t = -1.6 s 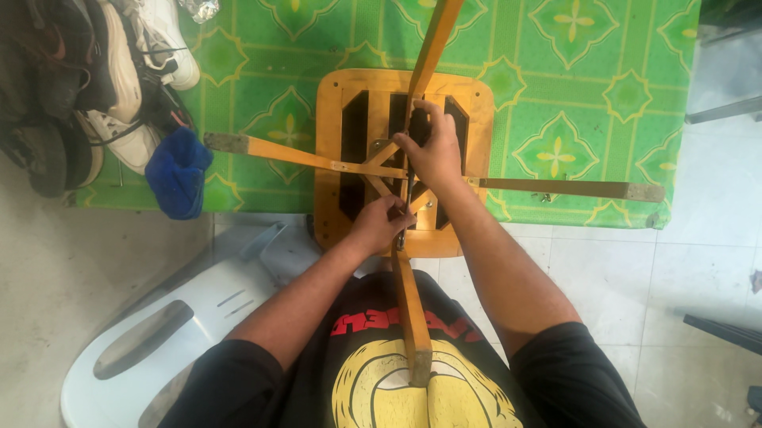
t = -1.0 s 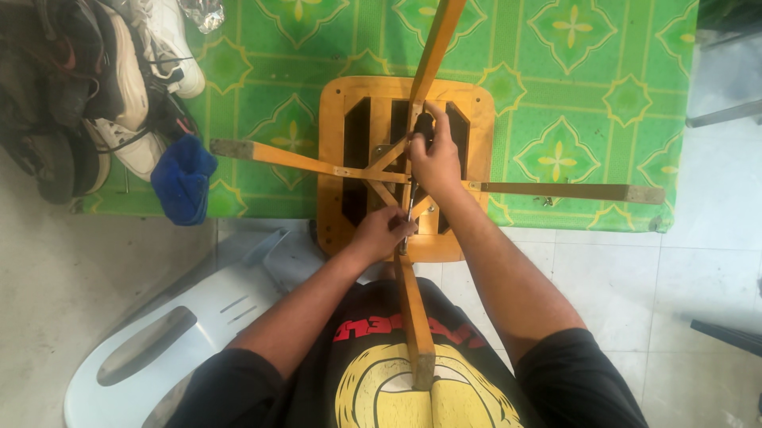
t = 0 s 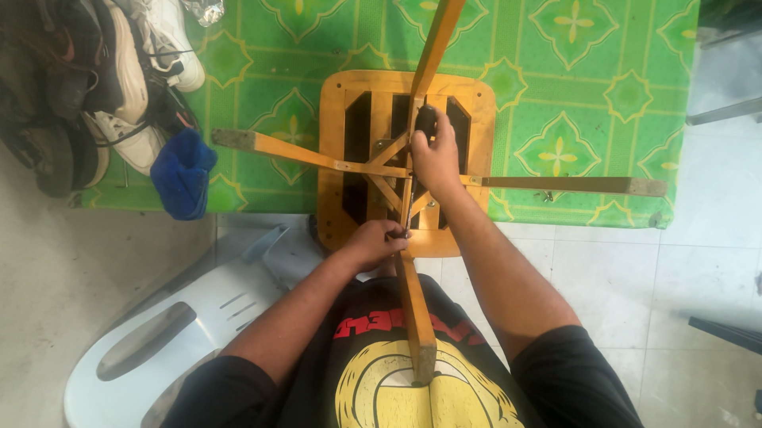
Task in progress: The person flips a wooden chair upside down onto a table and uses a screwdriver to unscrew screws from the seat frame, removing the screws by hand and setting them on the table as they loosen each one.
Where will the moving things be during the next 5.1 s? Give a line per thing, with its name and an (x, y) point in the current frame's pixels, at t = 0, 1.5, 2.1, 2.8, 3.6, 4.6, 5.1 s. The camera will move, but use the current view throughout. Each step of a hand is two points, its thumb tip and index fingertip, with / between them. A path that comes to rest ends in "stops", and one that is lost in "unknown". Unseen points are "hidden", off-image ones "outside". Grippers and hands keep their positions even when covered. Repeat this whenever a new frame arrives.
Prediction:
black-handled screwdriver: (418, 160) (430, 148) (420, 221) (491, 244) (528, 221) (538, 238) (548, 226)
left hand: (404, 245)/(405, 237) (404, 243)/(402, 242) (400, 219)/(403, 227) (366, 214)/(367, 216) (438, 265)/(436, 265) (468, 243)/(470, 232) (408, 248)/(409, 253)
right hand: (417, 132)/(430, 103) (423, 129)/(438, 100) (405, 231)/(416, 211) (477, 219)/(487, 210) (535, 191)/(537, 192) (525, 207)/(527, 209) (535, 196)/(541, 195)

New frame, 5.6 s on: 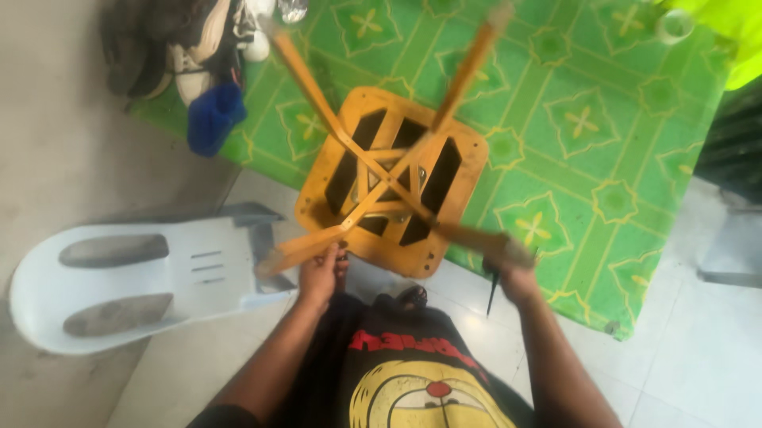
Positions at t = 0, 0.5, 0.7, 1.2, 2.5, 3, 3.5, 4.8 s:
wooden swivel chair: (389, 181) (360, 169) (353, 172) (335, 156) stops
black-handled screwdriver: (494, 279) (384, 265) (383, 244) (373, 228) (337, 223) (347, 226) (345, 227) (345, 211)
left hand: (334, 247)/(340, 250) (297, 175)/(300, 180) (297, 168)/(298, 169) (338, 222)/(343, 218) (350, 245)/(358, 238) (353, 245)/(361, 239) (354, 246)/(360, 240) (355, 239)/(361, 230)
right hand: (493, 251)/(485, 245) (370, 273)/(370, 261) (368, 246)/(375, 230) (366, 229)/(369, 218) (331, 238)/(330, 204) (322, 234)/(359, 217) (321, 243)/(357, 221) (335, 225)/(350, 193)

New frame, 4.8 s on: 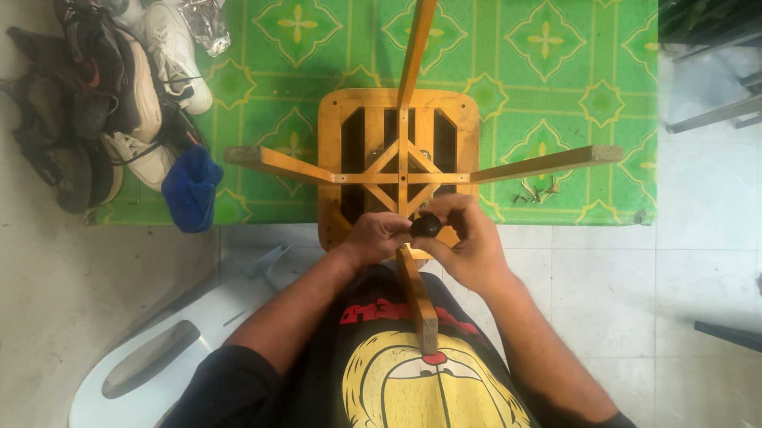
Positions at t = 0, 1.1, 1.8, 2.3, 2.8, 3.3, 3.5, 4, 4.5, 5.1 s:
black-handled screwdriver: (421, 227) (424, 223) (423, 223) (425, 220) (419, 210) (436, 201) (428, 227) (455, 238) (532, 243) (544, 233)
small metal screw: hidden hidden hidden (400, 232) (399, 235) (398, 234) (403, 228) (436, 234) hidden hidden
left hand: (412, 238)/(415, 227) (416, 238)/(412, 231) (413, 236)/(419, 229) (418, 242)/(413, 232) (399, 241)/(402, 233) (397, 235)/(396, 230) (401, 230)/(404, 227) (430, 240)/(436, 229) (445, 220)/(446, 215) (415, 230)/(417, 225)
right hand: (415, 244)/(421, 207) (418, 237)/(431, 201) (427, 237)/(416, 200) (413, 234)/(427, 201) (411, 223)/(423, 185) (431, 219)/(436, 178) (413, 238)/(418, 216) (436, 244)/(439, 238) (529, 210)/(530, 213) (548, 204)/(549, 205)

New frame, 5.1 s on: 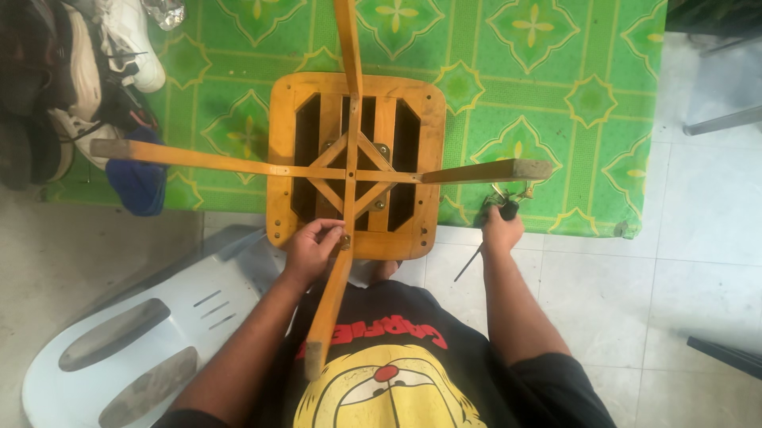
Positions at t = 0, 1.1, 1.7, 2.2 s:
black-handled screwdriver: (489, 235) (369, 172) (360, 167) (361, 171)
left hand: (338, 231)/(343, 226) (360, 234)/(363, 224) (360, 234)/(365, 226) (361, 234)/(360, 230)
right hand: (493, 205)/(495, 207) (365, 131)/(361, 134) (351, 130)/(357, 119) (351, 130)/(355, 113)

